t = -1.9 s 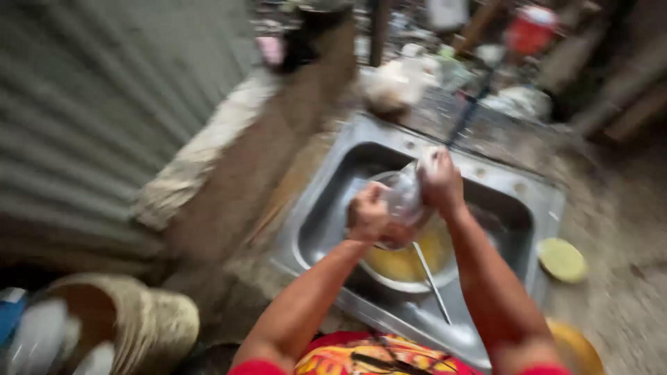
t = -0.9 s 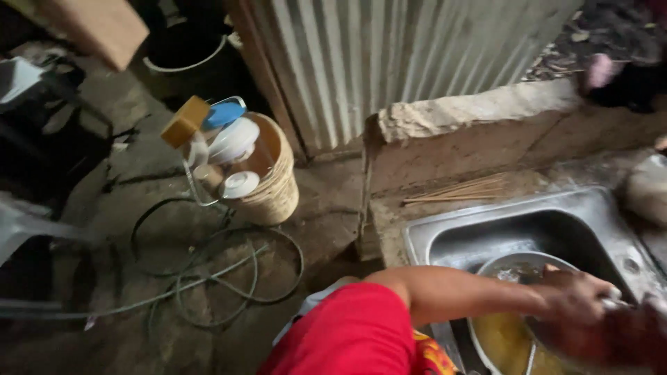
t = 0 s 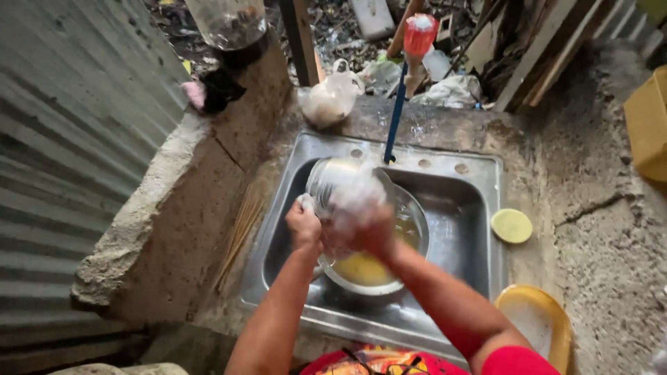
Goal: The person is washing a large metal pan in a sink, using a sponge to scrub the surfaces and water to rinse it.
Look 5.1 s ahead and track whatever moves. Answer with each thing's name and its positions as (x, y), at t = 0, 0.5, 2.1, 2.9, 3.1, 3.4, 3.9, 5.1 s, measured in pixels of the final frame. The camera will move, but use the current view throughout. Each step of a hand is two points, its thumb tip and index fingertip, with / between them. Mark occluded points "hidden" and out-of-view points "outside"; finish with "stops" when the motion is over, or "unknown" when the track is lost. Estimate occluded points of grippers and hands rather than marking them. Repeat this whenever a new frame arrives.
stainless steel bowl: (346, 203) (346, 214) (373, 222) (368, 214) (359, 215) (358, 202) (387, 202) (372, 195)
yellow sponge: (356, 198) (374, 169) (363, 185) (407, 182) (409, 176) (397, 180) (348, 212) (399, 164)
left hand: (306, 200)/(310, 198) (300, 205)/(299, 200) (354, 203)/(349, 215) (310, 199)/(318, 194) (311, 184)/(330, 198) (341, 232)/(326, 216) (350, 227)/(328, 198) (351, 221)/(326, 186)
right hand: (335, 215)/(348, 204) (355, 182)/(361, 171) (350, 192)/(356, 181) (403, 164)/(399, 170) (399, 177)/(395, 184) (386, 194)/(398, 167) (357, 233)/(360, 222) (395, 155)/(397, 151)

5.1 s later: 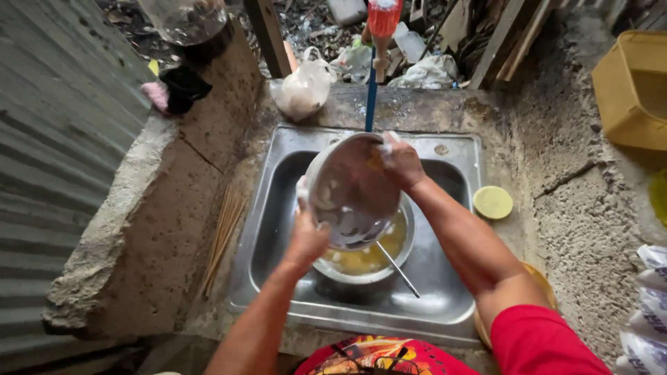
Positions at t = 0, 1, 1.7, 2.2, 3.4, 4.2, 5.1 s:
stainless steel bowl: (354, 191) (378, 217) (381, 203) (366, 196) (364, 197) (377, 202) (374, 206)
yellow sponge: (379, 156) (368, 155) (372, 231) (473, 251) (511, 294) stops
left hand: (334, 220)/(307, 186) (345, 243)/(330, 207) (351, 237)/(326, 201) (342, 218)/(315, 187) (358, 170)/(367, 152) (366, 176)/(365, 169) (357, 186)/(359, 174)
right hand: (376, 148)/(377, 143) (354, 171)/(359, 161) (385, 236)/(380, 212) (450, 267)/(455, 235) (379, 39)/(395, 22) (351, 124)/(351, 126) (353, 157)/(348, 156)

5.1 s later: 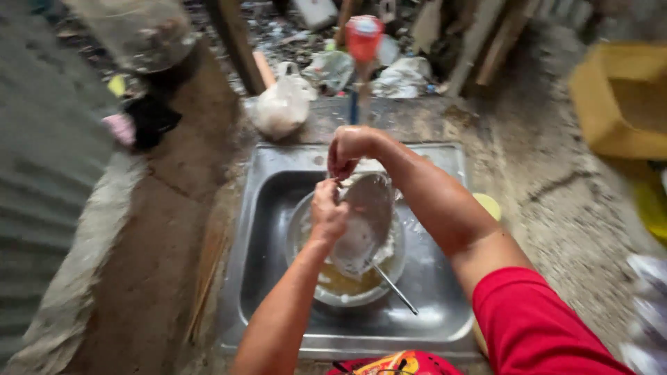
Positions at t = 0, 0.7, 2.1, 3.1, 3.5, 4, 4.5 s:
stainless steel bowl: (361, 222) (341, 196) (362, 202) (368, 186) (353, 184) (368, 213) (346, 204)
left hand: (342, 203)/(343, 190) (366, 202)/(367, 195) (356, 154)/(345, 159) (360, 175)/(335, 174) (315, 197)/(295, 164) (332, 235)/(320, 201) (362, 231)/(336, 193)
right hand: (335, 172)/(330, 171) (368, 155)/(365, 156) (392, 183)/(388, 196) (387, 178)/(381, 178) (352, 240)/(345, 231) (366, 201)/(353, 190) (352, 192)/(356, 178)

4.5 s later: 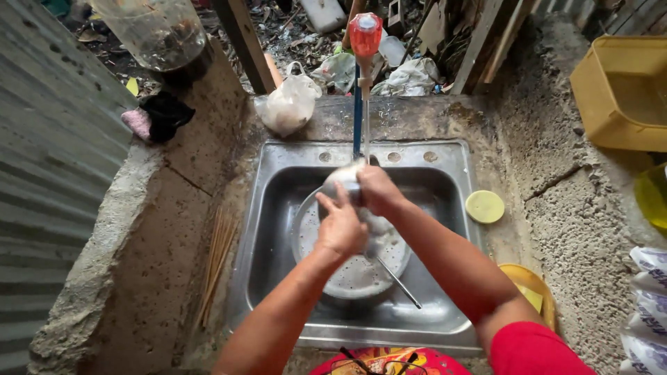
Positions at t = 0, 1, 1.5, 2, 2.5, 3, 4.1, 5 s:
stainless steel bowl: (348, 198) (374, 183) (367, 191) (386, 213) (348, 203) (350, 199) (350, 183) (354, 191)
left hand: (362, 223)/(338, 186) (355, 162)/(325, 163) (333, 205)/(321, 163) (348, 230)/(332, 193) (357, 226)/(350, 181) (349, 151)/(344, 156) (326, 203)/(296, 182) (327, 229)/(320, 207)
right hand: (354, 186)/(359, 173) (343, 204)/(341, 196) (357, 220)/(358, 217) (349, 222)/(353, 219) (358, 184)/(354, 182) (375, 174)/(369, 193) (339, 234)/(340, 229) (469, 211)/(463, 207)

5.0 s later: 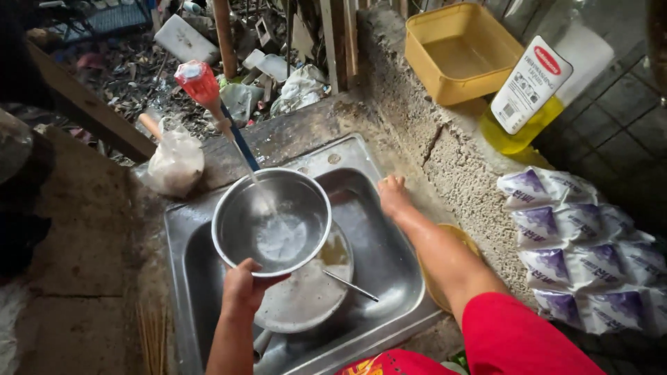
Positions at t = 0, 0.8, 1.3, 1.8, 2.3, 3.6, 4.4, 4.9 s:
stainless steel bowl: (271, 222) (277, 222) (294, 234) (302, 227) (283, 233) (284, 208) (292, 225) (306, 237)
left hand: (258, 270)/(246, 251) (269, 265)/(247, 247) (275, 270)/(249, 253) (286, 270)/(267, 243) (263, 264)/(250, 255) (226, 196)/(240, 207) (276, 260)/(234, 229) (278, 274)/(253, 241)
right hand: (385, 192)/(380, 191) (305, 207)/(297, 202) (281, 227)/(273, 215) (271, 259)/(269, 250) (280, 275)/(288, 280) (318, 175)/(313, 183) (296, 223)/(281, 204) (270, 221)/(238, 220)

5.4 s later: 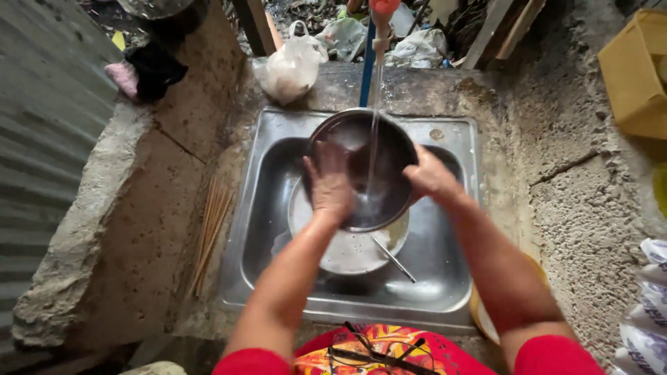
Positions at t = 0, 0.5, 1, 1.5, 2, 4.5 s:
stainless steel bowl: (362, 169) (358, 176) (349, 172) (373, 163) (376, 172) (201, 312)
left hand: (346, 177)/(341, 154) (355, 208)/(347, 180) (363, 188)/(369, 172) (336, 136)/(341, 143) (346, 183)/(347, 190) outside
right hand: (400, 181)/(392, 155) (401, 176)/(393, 151) (371, 142)/(377, 158) (367, 125)/(374, 105) (370, 191)/(378, 190) (282, 235)/(277, 222)

